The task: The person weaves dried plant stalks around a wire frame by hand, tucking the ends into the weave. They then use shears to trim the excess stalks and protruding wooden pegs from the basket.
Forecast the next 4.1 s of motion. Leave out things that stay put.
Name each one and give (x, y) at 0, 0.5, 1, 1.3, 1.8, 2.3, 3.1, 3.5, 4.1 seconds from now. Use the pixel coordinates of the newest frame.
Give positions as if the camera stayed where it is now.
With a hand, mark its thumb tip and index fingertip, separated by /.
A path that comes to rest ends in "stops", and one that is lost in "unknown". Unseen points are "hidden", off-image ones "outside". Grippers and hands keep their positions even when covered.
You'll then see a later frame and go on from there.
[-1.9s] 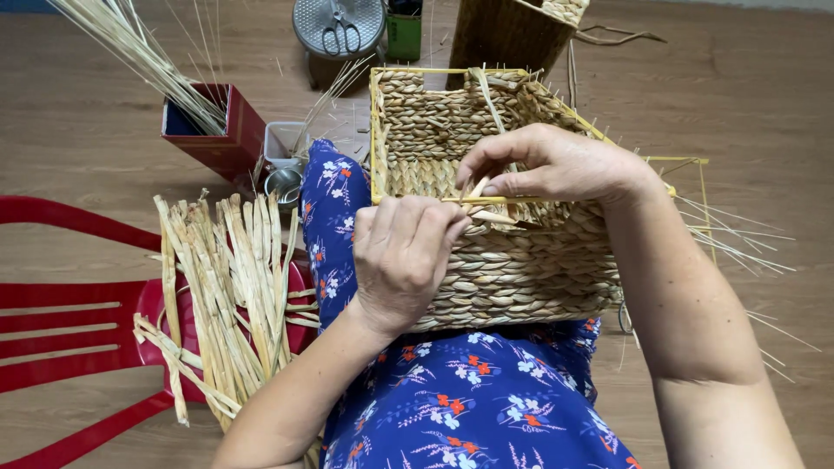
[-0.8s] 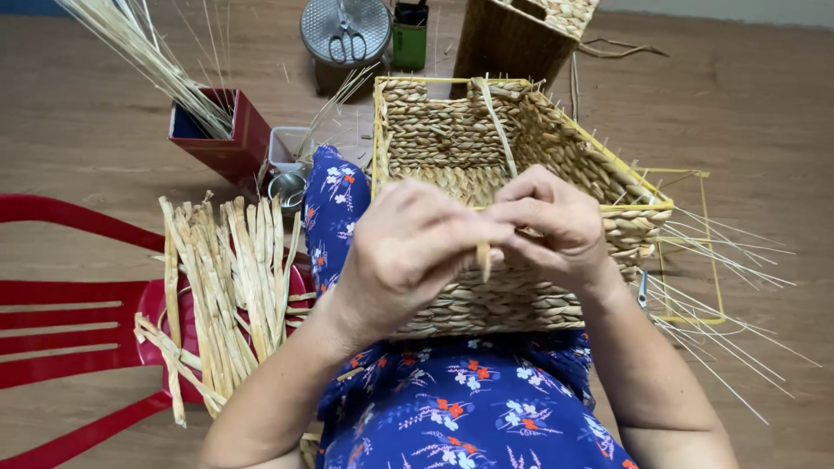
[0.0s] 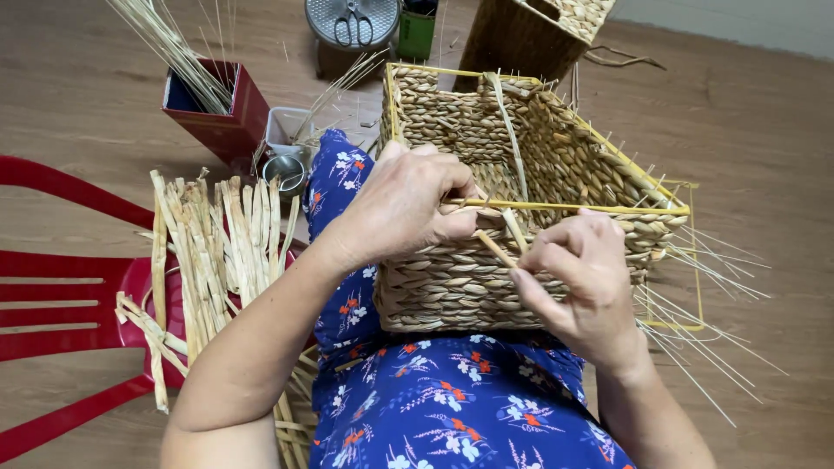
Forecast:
woven basket with yellow wire frame: (502, 205) (500, 205) (500, 204) (504, 202) (516, 203) (574, 196) (549, 197) (541, 178) (468, 201)
large metal shears: (648, 306) (648, 306) (648, 306) (648, 306) (648, 306) (648, 306) (621, 320) (662, 313) (574, 242)
short dried weaving stalk: (495, 248) (486, 236) (473, 223) (447, 178) (430, 183) hidden hidden hidden hidden
left hand: (471, 224)/(462, 201) (458, 223)/(452, 201) (453, 195)/(475, 186) (431, 166)/(427, 158) (404, 156)/(391, 140) (502, 203)/(511, 161) (465, 225)/(467, 217) (441, 212)/(422, 172) (400, 237)/(398, 218)
right hand: (514, 273)/(528, 271) (502, 260)/(519, 258) (467, 246)/(491, 231) (502, 252)/(524, 214) (550, 206)/(545, 179) outside (616, 338)/(628, 337) (659, 315)/(677, 306) (575, 302)/(583, 214)

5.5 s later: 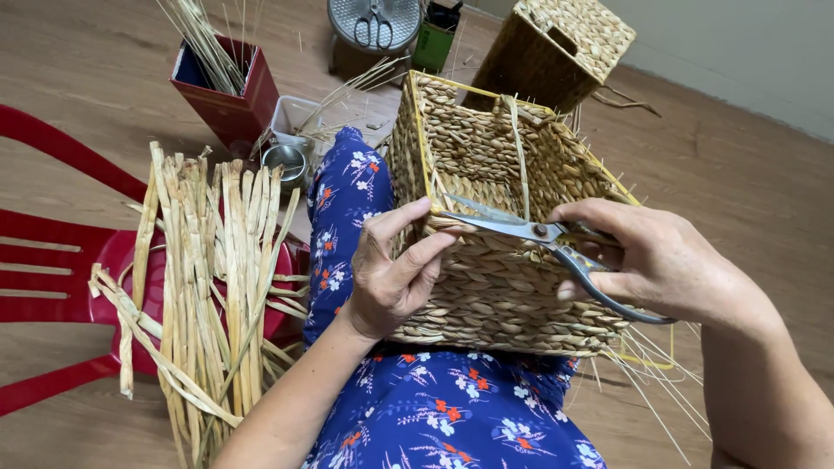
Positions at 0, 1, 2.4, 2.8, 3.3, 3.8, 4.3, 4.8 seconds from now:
woven basket with yellow wire frame: (502, 219) (505, 221) (542, 222) (568, 240) (587, 254) (599, 247) (572, 222) (524, 206)
large metal shears: (554, 241) (536, 236) (476, 275) (483, 258) (555, 322) (614, 335) (677, 351) (591, 331)
left hand: (438, 248)/(448, 233) (440, 240)/(443, 229) (486, 228)/(469, 218) (494, 223)/(478, 217) (547, 229)/(534, 215) (546, 224)/(538, 225) (514, 199)/(501, 209) (482, 165)/(452, 182)
right hand: (559, 295)/(558, 217) (529, 296)/(541, 214) (505, 290)/(487, 252) (513, 285)/(498, 238) (569, 359)/(604, 316) (599, 348)/(635, 317) (667, 338)/(674, 344) (587, 340)/(605, 338)

